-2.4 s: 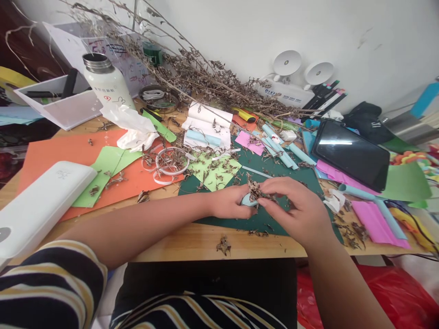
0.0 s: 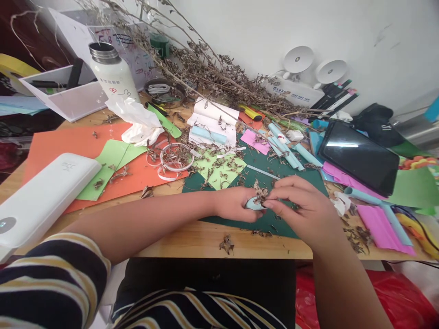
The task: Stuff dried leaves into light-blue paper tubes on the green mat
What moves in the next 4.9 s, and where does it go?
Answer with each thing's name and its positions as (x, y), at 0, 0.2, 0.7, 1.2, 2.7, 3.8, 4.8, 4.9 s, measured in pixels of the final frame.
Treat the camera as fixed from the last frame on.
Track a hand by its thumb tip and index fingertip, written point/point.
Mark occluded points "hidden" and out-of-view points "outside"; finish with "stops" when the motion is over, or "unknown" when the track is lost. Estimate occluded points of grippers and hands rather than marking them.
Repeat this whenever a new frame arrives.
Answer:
left hand: (257, 218)/(249, 213) (255, 218)/(252, 214) (256, 215)/(260, 213) stops
right hand: (268, 199)/(267, 204) (273, 214)/(260, 210) (290, 197)/(285, 190) (279, 209)/(266, 204) (278, 213)/(261, 209) (270, 206)/(267, 202) (267, 216)/(257, 207) (288, 209)/(270, 202)

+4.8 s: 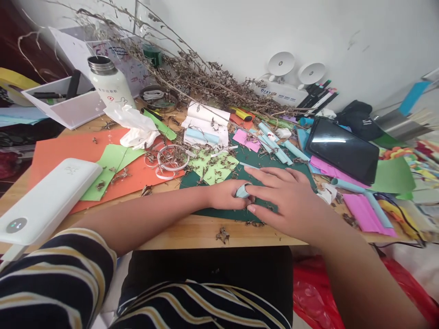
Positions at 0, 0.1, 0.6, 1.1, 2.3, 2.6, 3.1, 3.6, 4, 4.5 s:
pinch of dried leaves: hidden hidden (258, 205) (266, 197) (249, 191) (248, 190) (249, 191) (249, 190) (249, 191) hidden
right hand: (253, 204)/(245, 197) (269, 195)/(255, 191) (248, 205)/(251, 195) (257, 198)/(262, 185) (263, 191)/(251, 191) (255, 191)/(252, 192) (254, 203)/(247, 196) (253, 191)/(248, 183) (258, 203)/(248, 196) (249, 204)/(245, 201)

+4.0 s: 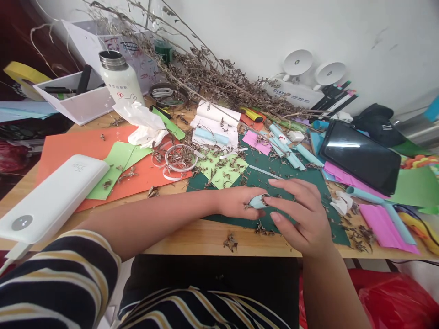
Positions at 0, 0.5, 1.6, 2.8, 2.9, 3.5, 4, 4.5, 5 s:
left hand: (259, 216)/(257, 208) (257, 219)/(260, 213) (263, 215)/(259, 208) (258, 214)/(269, 210) (258, 214)/(268, 209) (260, 214)/(260, 208) stops
right hand: (275, 212)/(265, 204) (265, 212)/(260, 209) (265, 218)/(264, 203) (274, 202)/(262, 198) (277, 201)/(264, 199) (278, 218)/(262, 200) (277, 217)/(266, 205) (283, 202)/(269, 196) (280, 210)/(266, 196)

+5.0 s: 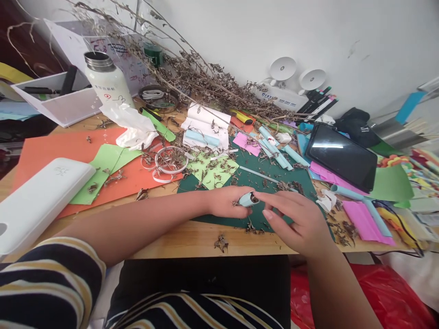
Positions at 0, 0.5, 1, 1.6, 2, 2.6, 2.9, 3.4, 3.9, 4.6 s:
curled dried leaf sprig: (221, 243) (221, 243) (221, 243) (221, 243) (221, 243) (221, 243) (221, 243) (220, 244) (273, 201) (251, 197)
left hand: (247, 213)/(249, 208) (248, 214)/(243, 207) (247, 213)/(245, 207) (249, 217)/(259, 205) (249, 215)/(261, 207) (246, 215)/(249, 211) (249, 213)/(246, 207) stops
right hand: (266, 209)/(253, 196) (263, 213)/(244, 201) (270, 212)/(252, 197) (250, 205)/(245, 204) (244, 204)/(241, 211) (264, 209)/(250, 206) (273, 211)/(262, 202) (224, 246)/(217, 244) (275, 206)/(283, 204) (257, 206)/(250, 202)

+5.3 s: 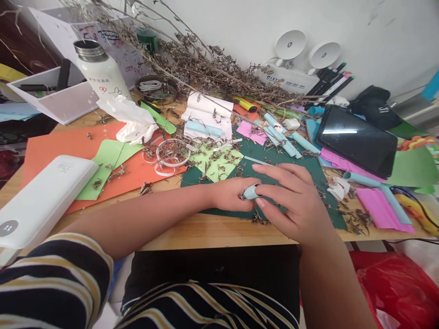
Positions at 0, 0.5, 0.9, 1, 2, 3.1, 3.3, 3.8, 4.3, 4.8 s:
small cluster of dried leaf bits: (259, 218) (259, 218) (258, 218) (258, 218) (263, 194) (258, 192) hidden hidden hidden hidden
right hand: (261, 198)/(253, 195) (263, 216)/(271, 190) (257, 218)/(255, 218) (261, 216)/(259, 219) (269, 197)/(258, 189) (263, 203)/(256, 198) (265, 197)/(256, 193) (257, 190)/(243, 175) (284, 202)/(284, 196) (268, 218)/(283, 198)

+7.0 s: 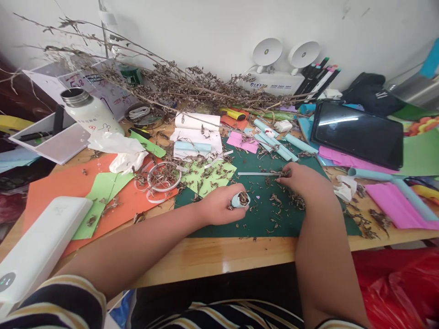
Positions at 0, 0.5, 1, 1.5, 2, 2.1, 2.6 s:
pinch of dried leaves with curved stem: (281, 174) (280, 160) (230, 182) (239, 187) (233, 186) (233, 187) (230, 189)
right hand: (279, 178)/(284, 172) (280, 163)/(279, 162) (243, 180)/(251, 169) (245, 185)/(237, 188) (244, 185)/(242, 175) (243, 185)/(244, 176) (237, 200)/(236, 197)

